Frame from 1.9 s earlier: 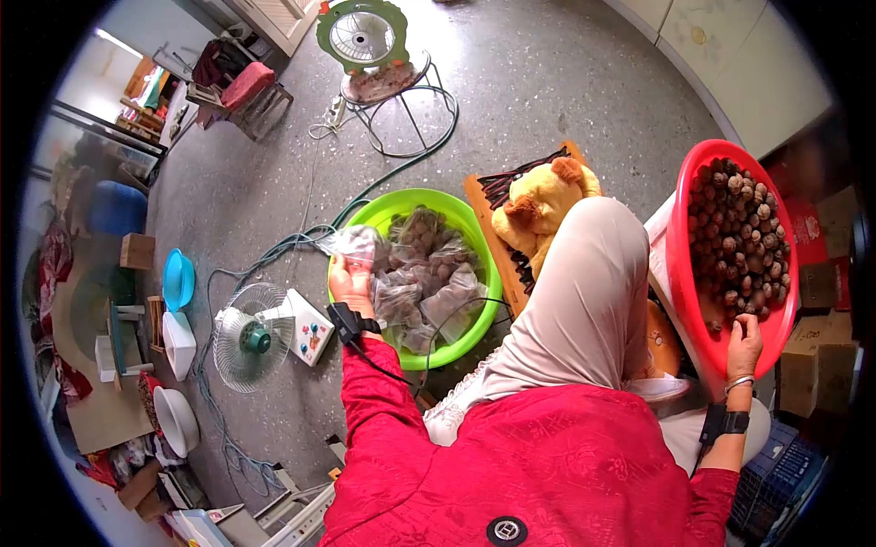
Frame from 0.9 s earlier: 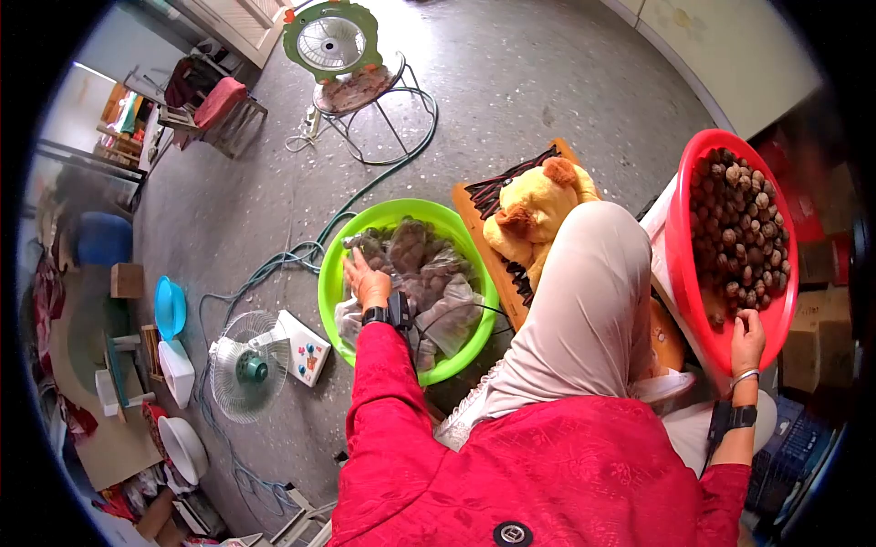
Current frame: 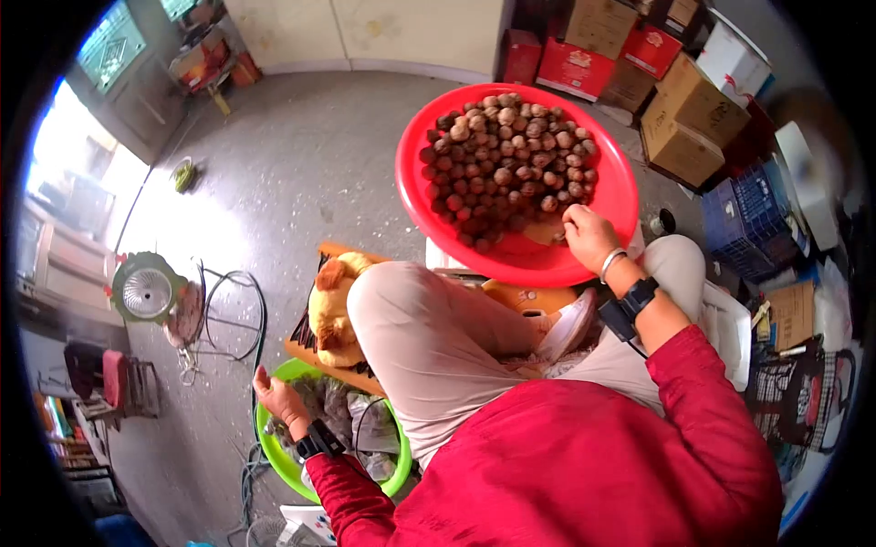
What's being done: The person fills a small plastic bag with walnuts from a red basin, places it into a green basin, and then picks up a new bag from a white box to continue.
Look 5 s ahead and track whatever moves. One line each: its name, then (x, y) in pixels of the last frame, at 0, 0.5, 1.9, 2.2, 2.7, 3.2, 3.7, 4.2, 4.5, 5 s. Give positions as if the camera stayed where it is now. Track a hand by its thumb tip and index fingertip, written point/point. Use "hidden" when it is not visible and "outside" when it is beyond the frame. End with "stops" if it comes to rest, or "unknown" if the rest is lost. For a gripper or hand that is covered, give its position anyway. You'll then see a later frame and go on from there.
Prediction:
empty translucent white bag: hidden hidden (720, 324) (747, 259) (569, 218) (555, 233) (550, 227) stops
black smartphone: hidden hidden hidden hidden (720, 393) (720, 393) (720, 393) (711, 391) (708, 391) (705, 407)
left hand: (273, 374)/(261, 361) (451, 216)/(454, 200) (517, 208)/(519, 202) (528, 206)/(530, 201) (548, 217)/(547, 220) (535, 216)/(536, 223) (526, 212)/(528, 218) stops
right hand: (568, 220)/(569, 216) (579, 228)/(575, 227) (733, 319)/(730, 320) (752, 264)/(750, 264) (548, 227)/(547, 228) (704, 284)/(709, 285) (699, 402)/(700, 405) (695, 391)/(692, 394) (696, 395)/(694, 397) (690, 412)/(697, 417)

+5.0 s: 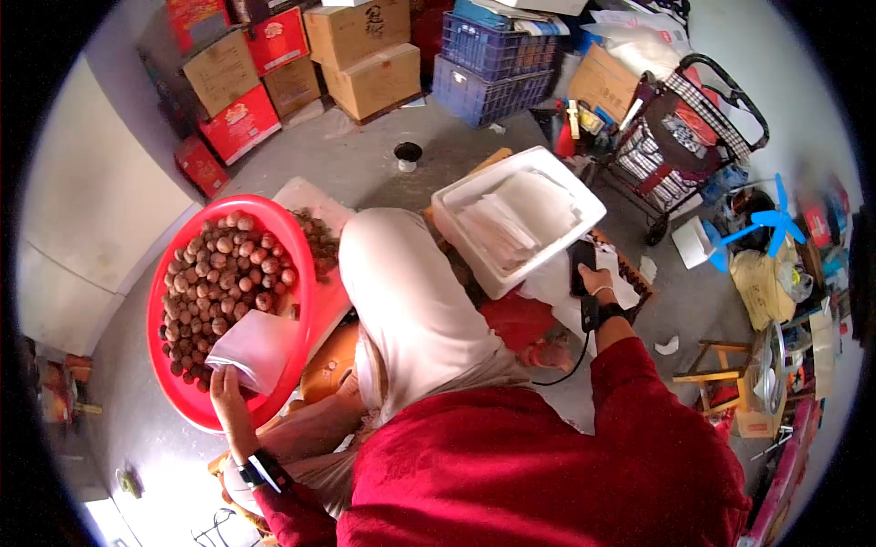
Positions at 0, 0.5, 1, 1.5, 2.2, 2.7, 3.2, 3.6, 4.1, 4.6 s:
empty translucent white bag: (255, 349) (255, 348) (251, 348) (251, 356) (263, 359) (258, 364) (253, 361) (248, 371) (231, 367) (231, 366)
left hand: (229, 362)/(237, 364) (230, 364)/(237, 365) (229, 365)/(234, 363) (225, 360)/(230, 355) (256, 361)/(254, 342) (230, 363)/(232, 353) (235, 363)/(235, 350) (218, 361)/(216, 350) (206, 372)/(205, 360) (207, 369)/(205, 359)
right hand: (579, 275)/(593, 268) (564, 267)/(598, 262) (582, 257)/(596, 251) (399, 254)/(399, 244) (282, 362)/(300, 341) (286, 347)/(294, 344) (282, 335)/(287, 334) (284, 339)/(287, 333) (283, 352)/(278, 345) (280, 351)/(273, 345)

